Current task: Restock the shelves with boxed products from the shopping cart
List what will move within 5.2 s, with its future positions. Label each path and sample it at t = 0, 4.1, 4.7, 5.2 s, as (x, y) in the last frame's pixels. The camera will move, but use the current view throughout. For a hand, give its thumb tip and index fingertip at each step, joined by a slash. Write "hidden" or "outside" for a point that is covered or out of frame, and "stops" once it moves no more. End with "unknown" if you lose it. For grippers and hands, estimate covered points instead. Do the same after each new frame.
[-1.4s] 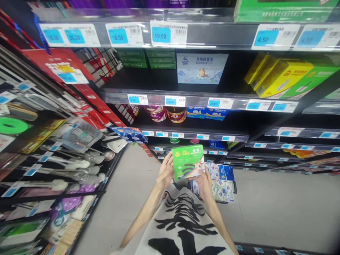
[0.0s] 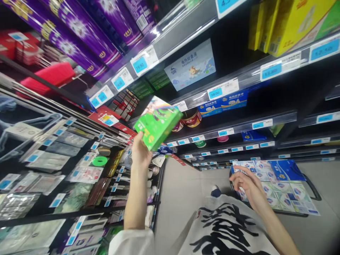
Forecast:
right hand: (239, 172)/(234, 169) (224, 152)/(223, 152) (223, 153)/(223, 153) (225, 154)/(225, 154)

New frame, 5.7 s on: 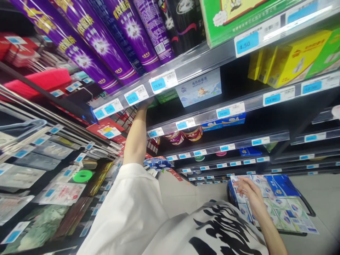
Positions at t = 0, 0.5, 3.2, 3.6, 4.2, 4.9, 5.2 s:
blue mosquito repellent box: (283, 186) (283, 186) (230, 195) (211, 174) (208, 185) (233, 202) (268, 225)
right hand: (240, 181)/(238, 179) (247, 190)/(245, 190) (236, 196)/(238, 200) (223, 179)/(221, 180) (219, 186)/(215, 188) (244, 200)/(244, 197) (276, 220)/(275, 210)

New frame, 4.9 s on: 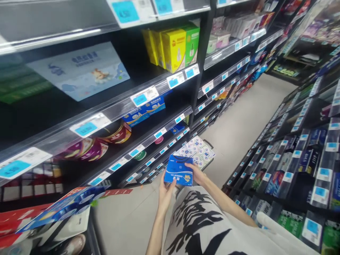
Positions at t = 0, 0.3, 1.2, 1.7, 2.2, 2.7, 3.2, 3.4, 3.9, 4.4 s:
blue mosquito repellent box: (179, 171) (197, 169) (179, 98) (174, 87) (167, 90) (165, 92) stops
left hand: (175, 179)/(167, 170) (193, 181)/(201, 166) (175, 105)/(179, 96) (170, 91)/(170, 79) (170, 91)/(166, 83) (168, 91)/(164, 83) (158, 106)/(165, 98) (158, 104)/(162, 97) (175, 113)/(180, 103) (182, 174)/(184, 175)
right hand: (184, 164)/(184, 162) (201, 162)/(200, 157) (220, 149)/(216, 150) (214, 150)/(211, 151) (218, 149)/(215, 150) (215, 147)/(212, 148) (213, 145)/(211, 147) (210, 142)/(209, 145) (210, 152)/(209, 153) (209, 156)/(209, 154)

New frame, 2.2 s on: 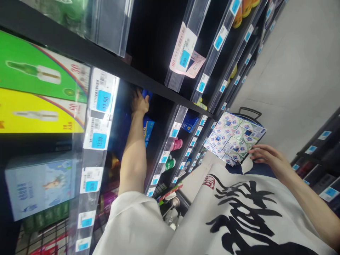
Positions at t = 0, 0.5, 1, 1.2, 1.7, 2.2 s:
left hand: (147, 96)/(137, 89) (147, 98)/(137, 90) (143, 132)/(143, 116) (141, 130)/(141, 118) (152, 146)/(149, 131) (211, 185)/(215, 183)
right hand: (256, 149)/(252, 147) (249, 146)/(245, 144) (242, 146)/(242, 145) (235, 144)/(236, 144) (242, 154)/(243, 152) (244, 157)/(244, 152)

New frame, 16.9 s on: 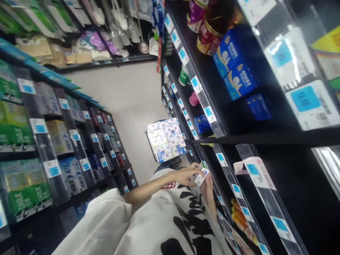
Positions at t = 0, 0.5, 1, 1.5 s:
left hand: (196, 185)/(205, 175) (197, 181)/(201, 164) (196, 172)/(197, 162) (193, 171)/(197, 167)
right hand: (207, 173)/(203, 168) (206, 174)/(208, 169) (207, 174)/(207, 171) (200, 177)/(204, 173)

